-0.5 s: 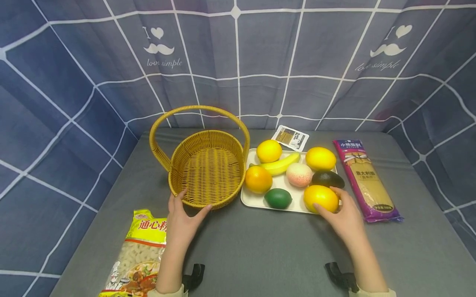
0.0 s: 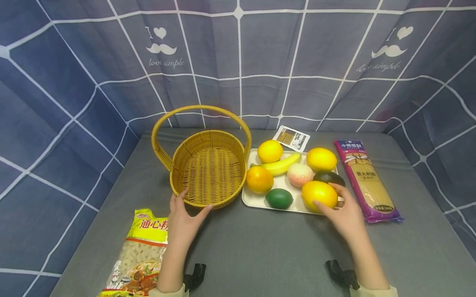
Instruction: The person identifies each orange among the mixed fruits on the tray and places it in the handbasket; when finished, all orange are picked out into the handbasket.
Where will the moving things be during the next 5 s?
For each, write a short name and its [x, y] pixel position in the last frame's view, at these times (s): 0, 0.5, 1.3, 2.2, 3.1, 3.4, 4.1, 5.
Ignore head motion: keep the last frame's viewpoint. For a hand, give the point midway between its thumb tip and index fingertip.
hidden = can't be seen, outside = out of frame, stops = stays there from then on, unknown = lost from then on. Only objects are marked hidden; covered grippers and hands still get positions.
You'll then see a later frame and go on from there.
yellow-orange oval orange: [319, 196] [285, 173] [216, 170] [199, 178] stops
right hand: [324, 192] [288, 170] [215, 166] [196, 172] [201, 170] [212, 164] [294, 141] [339, 149]

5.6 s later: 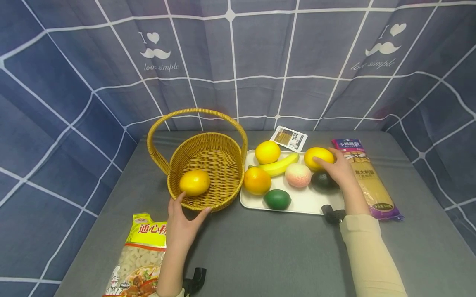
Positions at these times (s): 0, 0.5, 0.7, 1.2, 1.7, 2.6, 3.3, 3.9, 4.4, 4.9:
yellow-orange oval orange: [319, 159] [319, 159] [320, 159] [323, 153] [313, 146] [253, 167] [219, 183] [207, 191] stops
right hand: [324, 152] [323, 154] [325, 154] [329, 147] [319, 141] [254, 164] [214, 182] [203, 190] [201, 195] [204, 190]

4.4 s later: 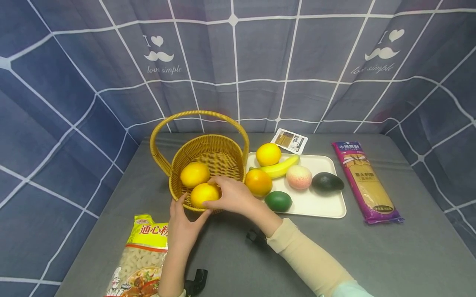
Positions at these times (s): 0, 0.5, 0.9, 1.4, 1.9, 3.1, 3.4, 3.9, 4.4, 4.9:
round darker orange: [258, 182] [258, 182] [258, 182] [258, 182] [258, 182] [258, 182] [258, 181] [262, 175] [259, 170] [244, 169]
right hand: [203, 196] [206, 191] [217, 183] [247, 168] [261, 173] [254, 180] [256, 179] [260, 174] [258, 169] [242, 167]

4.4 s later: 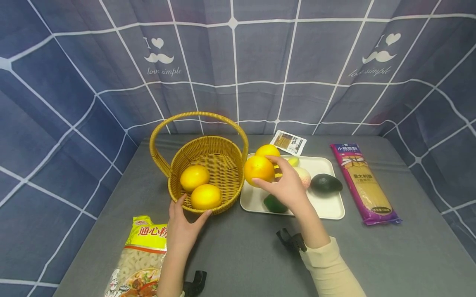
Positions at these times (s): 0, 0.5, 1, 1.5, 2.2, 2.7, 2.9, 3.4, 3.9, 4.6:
round darker orange: [259, 171] [243, 170] [224, 170] [218, 170] [216, 171] [219, 174] stops
right hand: [257, 169] [241, 168] [221, 167] [215, 168] [212, 169] [211, 173] [210, 172] [212, 168] [228, 156] [275, 129]

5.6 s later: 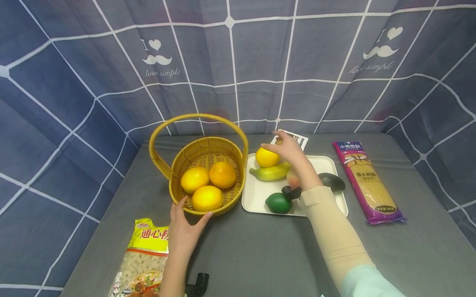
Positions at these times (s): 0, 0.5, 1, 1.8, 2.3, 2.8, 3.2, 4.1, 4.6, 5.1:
yellow-orange oval orange: [267, 157] [268, 155] [268, 156] [265, 155] [265, 150] [264, 142] [264, 143] [224, 160] [206, 158] [208, 152]
right hand: [267, 138] [265, 145] [263, 149] [264, 148] [265, 142] [265, 134] [266, 136] [224, 152] [204, 151] [205, 146]

